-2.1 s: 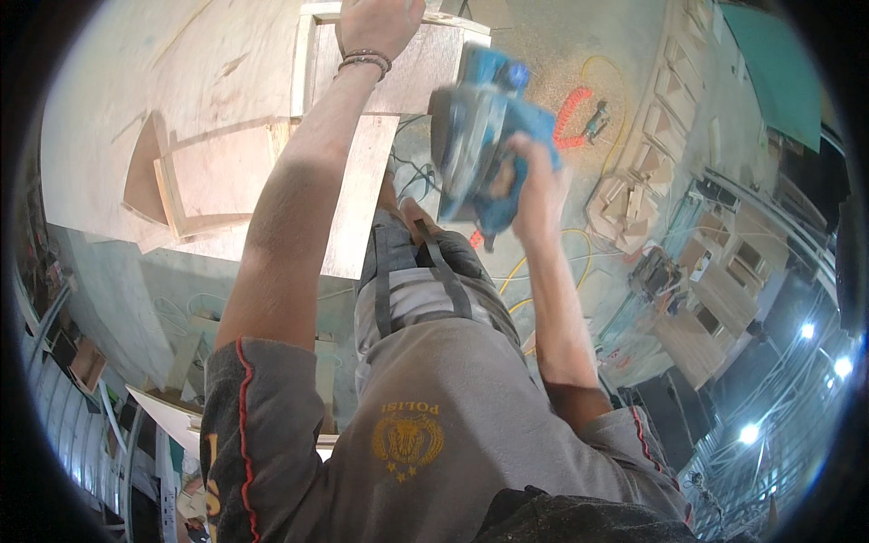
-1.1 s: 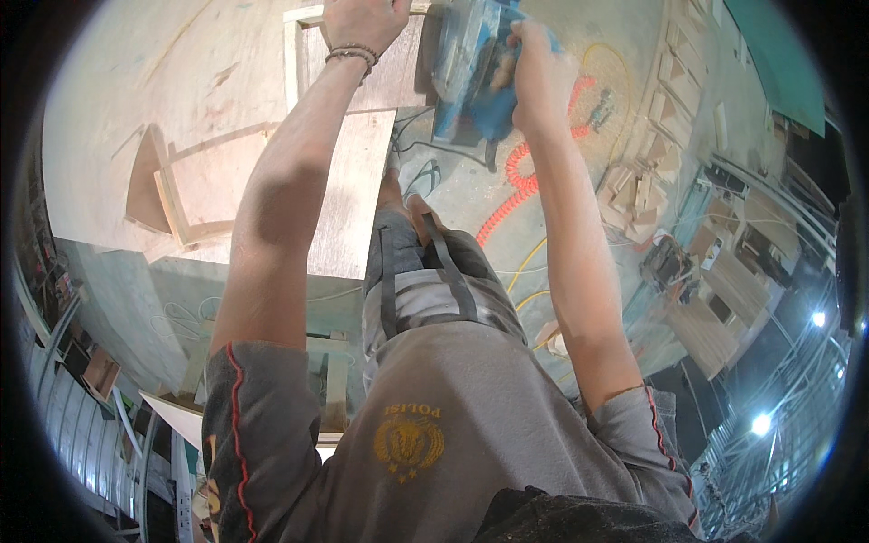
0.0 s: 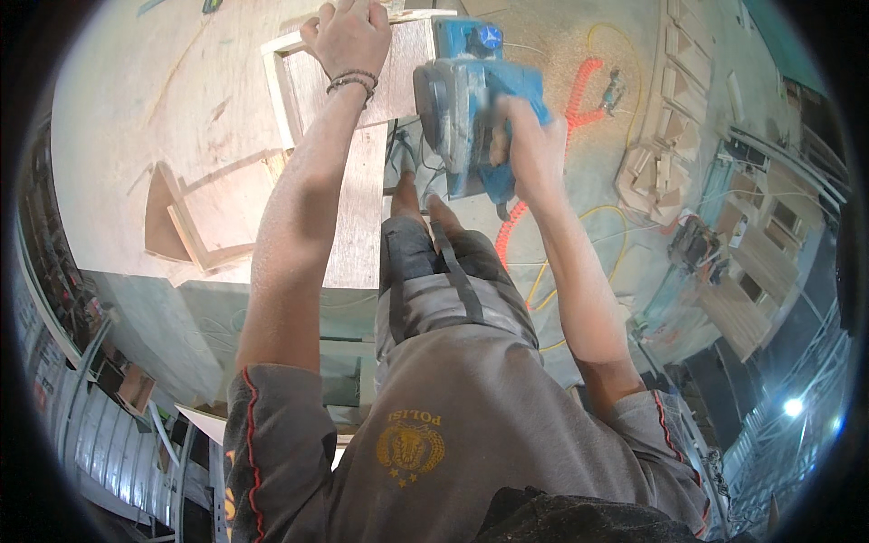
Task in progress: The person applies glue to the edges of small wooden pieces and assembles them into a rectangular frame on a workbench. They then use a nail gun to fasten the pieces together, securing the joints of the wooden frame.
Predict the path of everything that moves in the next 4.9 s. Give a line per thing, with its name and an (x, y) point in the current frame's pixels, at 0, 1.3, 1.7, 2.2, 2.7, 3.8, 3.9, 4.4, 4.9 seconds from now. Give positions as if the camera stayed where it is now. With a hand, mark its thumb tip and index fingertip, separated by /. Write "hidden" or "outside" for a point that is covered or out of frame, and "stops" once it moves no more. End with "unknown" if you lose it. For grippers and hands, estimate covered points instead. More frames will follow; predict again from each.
blue electric planer: (478, 111) (482, 164) (485, 108) (505, 86) (486, 171) (490, 174) (485, 183) (479, 114) (479, 53)
right hand: (503, 99)/(499, 120) (498, 175)/(495, 193) (506, 85)/(499, 105) (542, 49)/(527, 62) (513, 188)/(504, 202) (513, 196)/(507, 206) (509, 202)/(501, 218) (506, 109)/(502, 129) (519, 18)/(506, 34)

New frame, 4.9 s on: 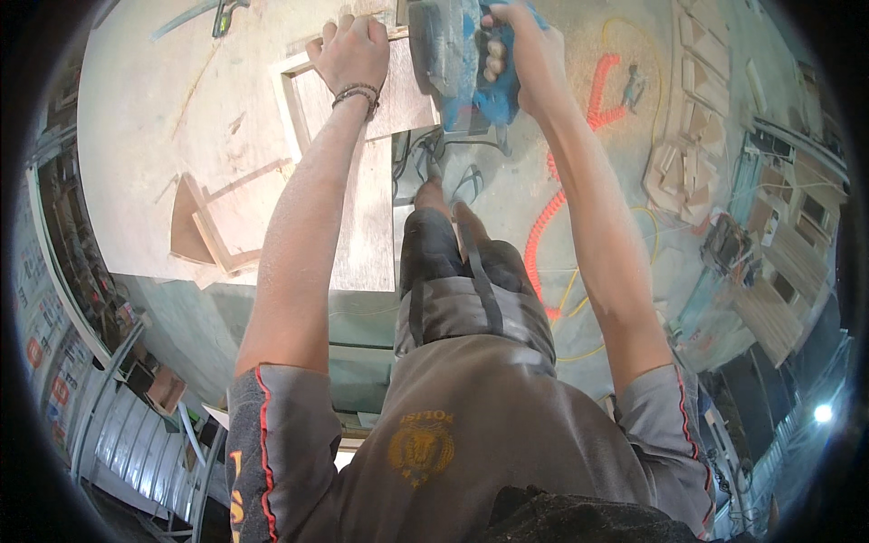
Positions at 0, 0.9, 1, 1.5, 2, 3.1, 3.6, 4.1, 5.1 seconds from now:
blue electric planer: (464, 52) (471, 122) (469, 112) (469, 62) (486, 185) (494, 69) (530, 182) (462, 169) (448, 76)
left hand: (371, 23)/(367, 31) (371, 23)/(366, 30) (369, 22)/(366, 30) (368, 22)/(362, 29) (367, 21)/(363, 30) (369, 19)/(363, 25) (356, 19)/(342, 26) (355, 17)/(341, 31) (357, 21)/(354, 34)
right hand: (499, 12)/(488, 29) (494, 111)/(492, 135) (491, 96)/(488, 118) (500, 25)/(490, 41) (514, 196)/(508, 206) (528, 24)/(517, 42) (549, 179)/(539, 190) (478, 187)/(479, 204) (468, 43)/(466, 69)

